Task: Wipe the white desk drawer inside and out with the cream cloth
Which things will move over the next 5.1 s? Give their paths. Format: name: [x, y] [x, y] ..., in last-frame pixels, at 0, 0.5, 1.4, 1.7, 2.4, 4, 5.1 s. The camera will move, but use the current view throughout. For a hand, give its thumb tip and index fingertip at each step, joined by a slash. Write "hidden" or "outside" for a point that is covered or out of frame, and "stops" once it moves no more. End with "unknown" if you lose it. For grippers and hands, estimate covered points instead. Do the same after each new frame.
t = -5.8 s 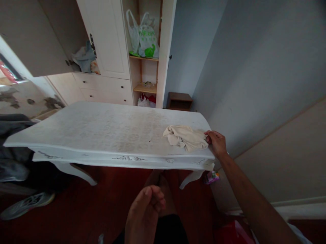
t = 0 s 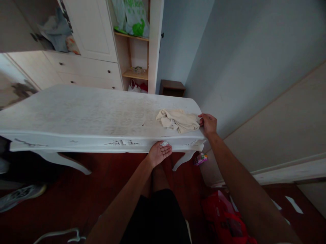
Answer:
cream cloth: [178, 121] [178, 121] [178, 121] [178, 121] [178, 121] [170, 144] [136, 156]
white desk drawer: [164, 144] [163, 150] [163, 174] [164, 167] [163, 165] [164, 184] hidden
left hand: [163, 142]/[168, 144] [163, 157]/[169, 160] [171, 204]/[174, 209] [170, 192]/[174, 199] [171, 188]/[175, 193] [178, 207]/[181, 214] unknown
right hand: [202, 114]/[199, 117] [201, 114]/[199, 117] [200, 116]/[197, 118] [200, 116]/[197, 118] [200, 115]/[197, 118] [170, 146]/[169, 132] [144, 143]/[153, 137]

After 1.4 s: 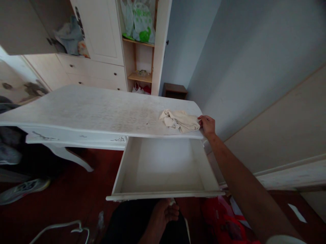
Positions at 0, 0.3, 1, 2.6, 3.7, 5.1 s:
cream cloth: [179, 121] [179, 121] [179, 121] [173, 141] [139, 152] [134, 200]
white desk drawer: [165, 169] [166, 163] [165, 161] [165, 180] hidden [169, 176]
left hand: [171, 197]/[174, 203] [170, 187]/[175, 194] [172, 184]/[175, 189] [178, 202]/[181, 208] unknown
right hand: [201, 117]/[199, 119] [201, 117]/[198, 119] [201, 116]/[199, 119] [172, 143]/[172, 130] [148, 140]/[156, 136] [135, 208]/[126, 210]

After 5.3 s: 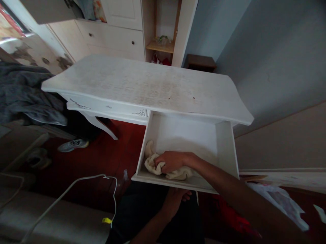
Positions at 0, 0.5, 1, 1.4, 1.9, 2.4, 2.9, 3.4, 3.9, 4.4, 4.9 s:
cream cloth: [160, 167] [199, 171] [184, 159] [185, 163] [176, 156] [187, 154] [202, 161] [198, 159] [207, 161] [202, 159] [202, 139]
white desk drawer: [186, 152] [186, 152] [186, 153] [187, 153] [187, 152] [188, 153] [185, 151] [180, 152] [180, 151] [179, 152] [177, 154]
right hand: [163, 172]/[157, 172] [203, 174]/[195, 174] [186, 151]/[191, 137] [174, 166]/[184, 147] [149, 160]/[148, 161] [166, 172]/[167, 173] [197, 162]/[188, 164] [206, 156]/[204, 153] [205, 156]/[215, 154] [198, 158]/[208, 148] [205, 132]/[208, 132]

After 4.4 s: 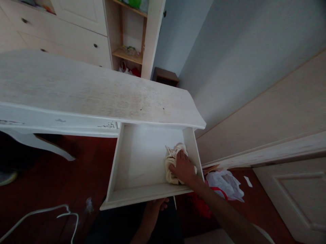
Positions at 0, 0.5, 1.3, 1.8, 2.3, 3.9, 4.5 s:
cream cloth: [176, 163] [174, 145] [146, 147] [139, 165] [154, 170] [166, 178] [186, 163]
white desk drawer: [155, 162] [153, 164] [158, 166] [161, 165] [162, 163] [159, 163] [152, 166]
left hand: [165, 192]/[167, 199] [167, 193]/[167, 199] [168, 194]/[169, 202] [163, 196]/[169, 203] [164, 195]/[168, 203] [164, 199]/[163, 200] [167, 192]/[167, 201]
right hand: [172, 164]/[179, 152] [175, 138]/[178, 138] [138, 137]/[138, 133] [125, 177]/[122, 176] [149, 186]/[147, 190] [154, 202]/[152, 201] [199, 167]/[188, 162]

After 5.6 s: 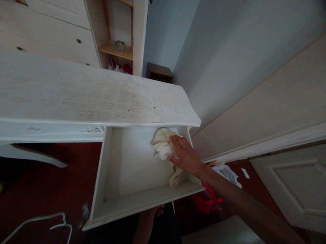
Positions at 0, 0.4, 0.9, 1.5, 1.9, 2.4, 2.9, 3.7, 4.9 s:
cream cloth: [167, 149] [170, 157] [175, 155] [164, 164] [166, 162] [167, 147] [146, 151] [122, 191] [174, 183]
white desk drawer: [146, 171] [147, 170] [147, 170] [147, 169] [147, 170] [147, 171] [149, 170] [154, 166] [156, 164]
left hand: [164, 196]/[163, 206] [164, 194]/[162, 204] [162, 198]/[162, 203] [161, 198]/[162, 204] [163, 197]/[162, 204] [161, 199]/[163, 205] [159, 198]/[163, 204] [159, 200]/[165, 207] [160, 202]/[165, 208]
right hand: [168, 158]/[168, 139] [167, 149]/[176, 142] [185, 152]/[185, 148] [167, 164]/[173, 149] [169, 154]/[173, 141] [171, 134]/[176, 132] [146, 139]/[153, 130] [118, 195]/[107, 185] [173, 182]/[159, 179]

